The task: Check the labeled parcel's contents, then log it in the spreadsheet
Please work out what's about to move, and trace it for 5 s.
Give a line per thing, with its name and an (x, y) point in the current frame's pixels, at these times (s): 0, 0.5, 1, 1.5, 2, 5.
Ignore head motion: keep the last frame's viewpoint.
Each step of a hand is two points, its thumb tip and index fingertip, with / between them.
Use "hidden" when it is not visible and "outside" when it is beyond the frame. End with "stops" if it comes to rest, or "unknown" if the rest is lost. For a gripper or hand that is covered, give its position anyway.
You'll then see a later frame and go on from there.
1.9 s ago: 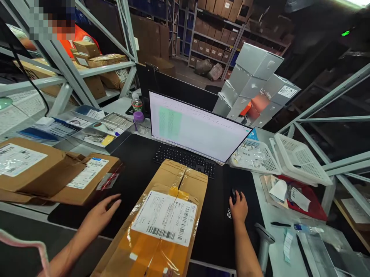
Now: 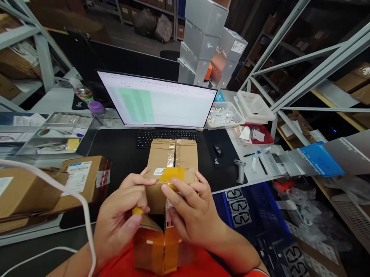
small cardboard parcel with yellow tape and white label: (165, 209) (156, 223) (160, 222) (157, 225) (152, 235) (183, 186)
slim dark box cutter: (262, 165) (262, 165) (262, 165) (262, 165) (262, 165) (273, 160)
left hand: (141, 213)/(143, 219) (148, 242)/(146, 246) (169, 171)/(175, 169) (162, 176)/(162, 181) (157, 192)/(152, 198) (164, 194)/(162, 189)
right hand: (173, 210)/(163, 190) (183, 225)/(171, 221) (182, 173)/(183, 177) (175, 173)/(169, 163) (183, 177)/(178, 175) (268, 156)/(271, 151)

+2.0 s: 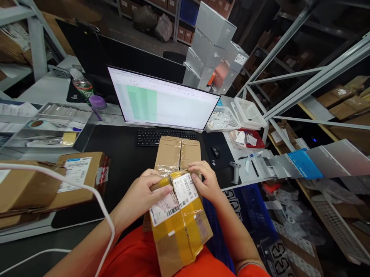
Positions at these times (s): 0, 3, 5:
small cardboard parcel with yellow tape and white label: (179, 219) (189, 184) (183, 194)
slim dark box cutter: (254, 168) (265, 163) hidden
left hand: (171, 186)/(163, 193) (177, 189)/(174, 184) (171, 208)/(185, 168)
right hand: (193, 174)/(188, 172) (262, 159)/(264, 155) (211, 164)/(214, 162)

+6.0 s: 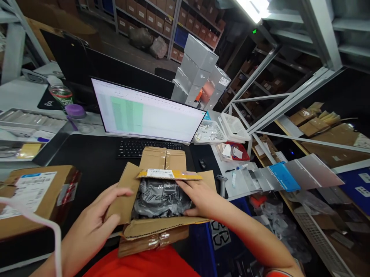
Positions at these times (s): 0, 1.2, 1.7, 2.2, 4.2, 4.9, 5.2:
small cardboard parcel with yellow tape and white label: (162, 204) (147, 205) (153, 196) (147, 205) (153, 212) (161, 197) (165, 192)
black item in clear plastic bag: (162, 199) (165, 186) (197, 168) (180, 187) (135, 211) (149, 193) (157, 189)
left hand: (112, 207)/(128, 194) (104, 206)/(117, 180) (124, 197)/(131, 179) (125, 214)/(128, 180) (122, 212)/(123, 193) (133, 198)/(144, 197) (135, 193)/(147, 193)
right hand: (183, 216)/(174, 181) (190, 190)/(194, 168) (194, 171)/(195, 173) (196, 181)/(194, 176) unknown

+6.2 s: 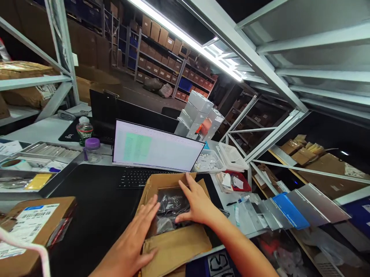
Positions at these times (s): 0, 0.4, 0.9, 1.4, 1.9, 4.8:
small cardboard parcel with yellow tape and white label: (172, 222) (172, 212) (167, 208) (165, 210) (168, 209) hidden
left hand: (151, 240)/(159, 205) (164, 209)/(159, 218) (164, 202)/(168, 175) (154, 200)/(162, 193) (167, 241)/(166, 193) outside/(79, 250)
right hand: (173, 226)/(177, 183) (203, 200)/(205, 183) (185, 241)/(191, 201) (177, 207)/(191, 186) (181, 213)/(181, 197) unknown

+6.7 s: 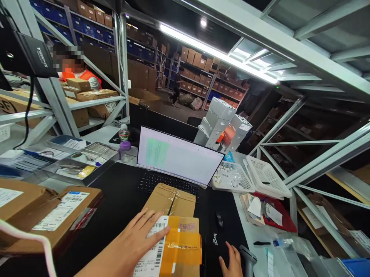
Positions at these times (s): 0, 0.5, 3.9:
small cardboard parcel with yellow tape and white label: (171, 248) (170, 253) (167, 240)
left hand: outside/(169, 229) outside/(167, 230) (103, 263)/(110, 244)
right hand: (220, 254)/(225, 244) (217, 265)/(221, 254) unknown

